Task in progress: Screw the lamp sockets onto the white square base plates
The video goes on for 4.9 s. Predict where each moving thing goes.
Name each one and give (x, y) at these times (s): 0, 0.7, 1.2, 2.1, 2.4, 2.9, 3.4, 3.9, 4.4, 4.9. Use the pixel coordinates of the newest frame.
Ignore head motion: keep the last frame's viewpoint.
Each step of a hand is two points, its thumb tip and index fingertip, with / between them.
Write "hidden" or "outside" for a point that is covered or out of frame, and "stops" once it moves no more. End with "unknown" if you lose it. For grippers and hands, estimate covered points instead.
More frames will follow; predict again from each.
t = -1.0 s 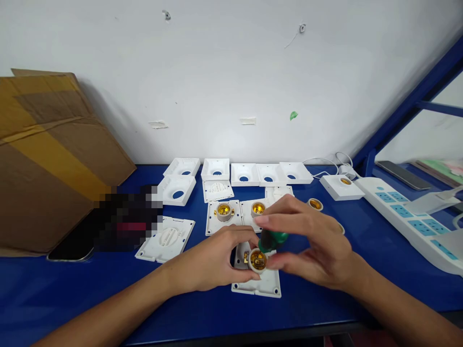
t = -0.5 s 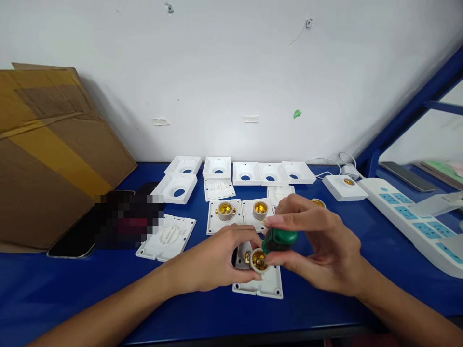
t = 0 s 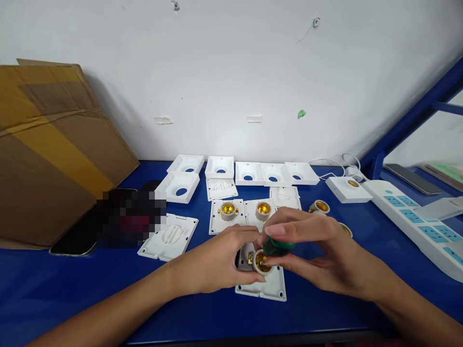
green and black screwdriver: (276, 245) (285, 243) (283, 248) (281, 239) (294, 227) (305, 218) (295, 229) (291, 235) (280, 238) (283, 244)
left hand: (269, 282)/(268, 262) (268, 282)/(267, 258) (268, 282)/(264, 260) (269, 284)/(265, 261) (266, 282)/(270, 254) (267, 282)/(273, 253) (263, 280)/(269, 265) stops
right hand: (275, 265)/(267, 235) (275, 265)/(273, 221) (274, 268)/(277, 225) (269, 261)/(279, 221) (274, 247)/(305, 202) (279, 239)/(316, 191) (279, 257)/(300, 206) (278, 260)/(295, 212) (276, 264)/(277, 216) (274, 275)/(280, 222)

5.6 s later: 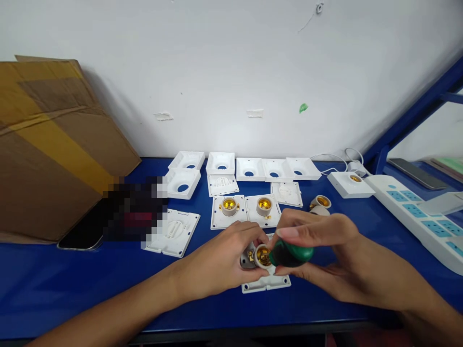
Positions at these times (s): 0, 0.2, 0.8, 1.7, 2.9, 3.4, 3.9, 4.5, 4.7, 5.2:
green and black screwdriver: (289, 253) (292, 254) (297, 228) (286, 229) (282, 232) (288, 212) (326, 157) (311, 166) (330, 158) (302, 197)
brass-lined lamp socket: (263, 255) (263, 256) (264, 257) (264, 255) (264, 256) (264, 256) (270, 263) (265, 250) stops
white square base plate: (265, 268) (264, 269) (264, 268) (264, 267) (264, 266) (264, 267) (274, 271) (267, 257) stops
left hand: (268, 274)/(269, 255) (270, 273)/(269, 256) (267, 277)/(268, 255) (265, 274)/(268, 254) (267, 273)/(268, 253) (267, 276)/(269, 251) (273, 280)/(284, 268) (270, 265)/(280, 250) (268, 265)/(280, 245) (267, 263)/(276, 245)
right hand: (289, 270)/(278, 245) (291, 278)/(282, 254) (282, 253)/(287, 207) (280, 246)/(262, 212) (275, 251)/(261, 219) (275, 231)/(279, 188) (314, 159)/(332, 134) (298, 173)/(313, 144) (315, 163)/(332, 135) (298, 199)/(292, 193)

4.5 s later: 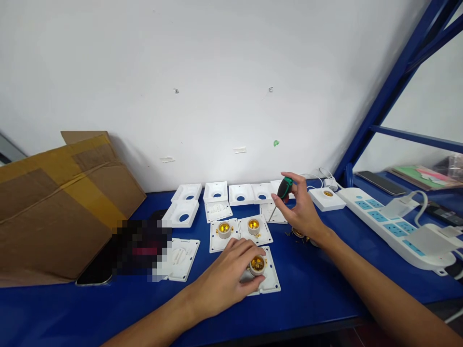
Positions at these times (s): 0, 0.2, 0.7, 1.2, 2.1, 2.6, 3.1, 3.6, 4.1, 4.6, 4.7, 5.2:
green and black screwdriver: (283, 191) (295, 184) (283, 215) (279, 220) (301, 218) (297, 215) (295, 215) (293, 219) (291, 219) (293, 219) (293, 218) (293, 227)
brass-lined lamp socket: (257, 265) (257, 265) (257, 265) (256, 264) (255, 259) (259, 252) (259, 251) (260, 249) (261, 245) (274, 236) (274, 235) (270, 233)
white square base plate: (259, 271) (259, 271) (259, 271) (260, 270) (259, 268) (260, 259) (262, 257) (262, 257) (264, 253) (277, 243) (278, 241) (271, 240)
white square base plate: (273, 213) (273, 213) (273, 213) (271, 211) (273, 218) (268, 207) (267, 207) (265, 208) (263, 208) (264, 206) (264, 206) (261, 212)
left hand: (262, 279)/(268, 263) (261, 278)/(268, 259) (260, 278)/(266, 260) (259, 276)/(264, 261) (259, 272)/(262, 251) (264, 265)/(265, 244) (261, 266)/(263, 243) (261, 261)/(260, 243) (263, 258)/(264, 234) (277, 248)/(271, 234) (277, 247)/(271, 231) (253, 247)/(252, 236)
right hand: (274, 197)/(281, 174) (286, 188)/(293, 167) (280, 217)/(274, 213) (278, 226)/(274, 215) (295, 222)/(293, 227) (296, 219)/(286, 220) (298, 219)/(281, 219) (298, 222)/(281, 224) (299, 224)/(279, 224) (299, 221)/(279, 221) (300, 220)/(280, 221) (299, 227)/(278, 228)

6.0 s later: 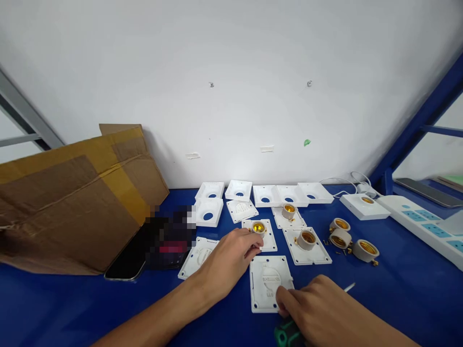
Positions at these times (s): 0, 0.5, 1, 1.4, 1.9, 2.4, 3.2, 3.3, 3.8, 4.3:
green and black screwdriver: (293, 332) (300, 259) (348, 216) (349, 209) (347, 213) (347, 208) (307, 252) (294, 255) (278, 260) (277, 266)
white square base plate: (271, 283) (267, 269) (272, 266) (272, 265) (270, 267) (270, 269) (268, 268) (268, 268) (267, 271) (268, 277)
brass-lined lamp socket: (341, 227) (341, 227) (341, 227) (341, 227) (341, 220) (334, 215) (285, 250) (277, 250) (266, 267) (268, 272)
left hand: (255, 247)/(263, 253) (263, 249)/(269, 246) (277, 269)/(278, 273) (275, 268)/(279, 271) (273, 263)/(276, 269) (274, 266)/(276, 270) (252, 236)/(257, 240) (250, 240)/(256, 242) (252, 270)/(257, 255) (258, 288)/(259, 266)
right hand: (295, 309)/(290, 317) (304, 256)/(291, 257) (338, 229)/(344, 226) (335, 216)/(344, 221) (330, 222)/(350, 227) (330, 218)/(343, 223) (304, 257)/(284, 247) (297, 261)/(282, 257) (277, 269)/(281, 265) (269, 282)/(271, 271)

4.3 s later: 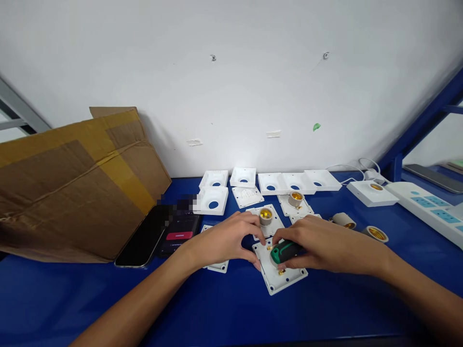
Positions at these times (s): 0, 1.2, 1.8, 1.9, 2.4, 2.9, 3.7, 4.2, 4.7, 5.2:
green and black screwdriver: (287, 252) (295, 248) (295, 247) (296, 248) (296, 247) (298, 249) (306, 256) (346, 209) (350, 211) (335, 216)
white square base plate: (279, 263) (287, 257) (286, 254) (287, 255) (287, 256) (288, 259) (296, 267) (299, 273) stops
brass-lined lamp socket: (278, 257) (285, 250) (284, 247) (285, 247) (285, 247) (286, 251) (294, 260) (300, 269) stops
left hand: (269, 273)/(268, 252) (271, 269)/(265, 252) (271, 268)/(266, 250) (271, 268)/(266, 250) (272, 269)/(266, 250) (274, 272)/(266, 252) (285, 292)/(289, 249) (288, 310)/(292, 264) (292, 319)/(292, 264) (291, 319)/(293, 263)
right hand: (279, 267)/(281, 256) (292, 261)/(280, 250) (295, 258)/(282, 247) (295, 259)/(281, 247) (294, 258)/(282, 247) (296, 259)/(282, 253) (307, 272)/(287, 261) (323, 223)/(307, 206) (344, 224)/(351, 226) (339, 226)/(339, 226)

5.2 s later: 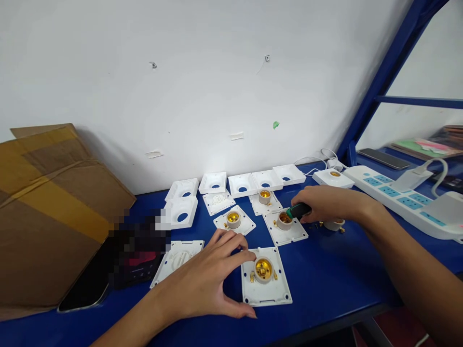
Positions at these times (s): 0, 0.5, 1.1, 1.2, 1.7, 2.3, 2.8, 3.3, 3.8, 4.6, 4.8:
green and black screwdriver: (300, 210) (300, 211) (276, 237) (274, 242) (286, 220) (295, 189) (292, 197) (294, 196) stops
small metal screw: hidden hidden (248, 242) (246, 245) (241, 238) (236, 232) stops
left hand: (258, 327)/(260, 266) (257, 327)/(260, 267) (242, 240)/(249, 242) (243, 240)/(250, 248) (243, 238)/(243, 244) (239, 232)/(234, 236) (241, 235)/(236, 239) (240, 233)/(235, 240) (240, 233)/(235, 238) (240, 235)/(237, 237) (241, 237)/(238, 234)
right hand: (304, 219)/(304, 219) (303, 219)/(305, 221) (256, 249)/(252, 245) (254, 251)/(248, 249) (253, 235)/(259, 237) (273, 182)/(275, 198) (269, 194)/(271, 206) (271, 192)/(273, 206) (271, 191)/(273, 206) (269, 196)/(273, 209) (272, 193)/(275, 207)

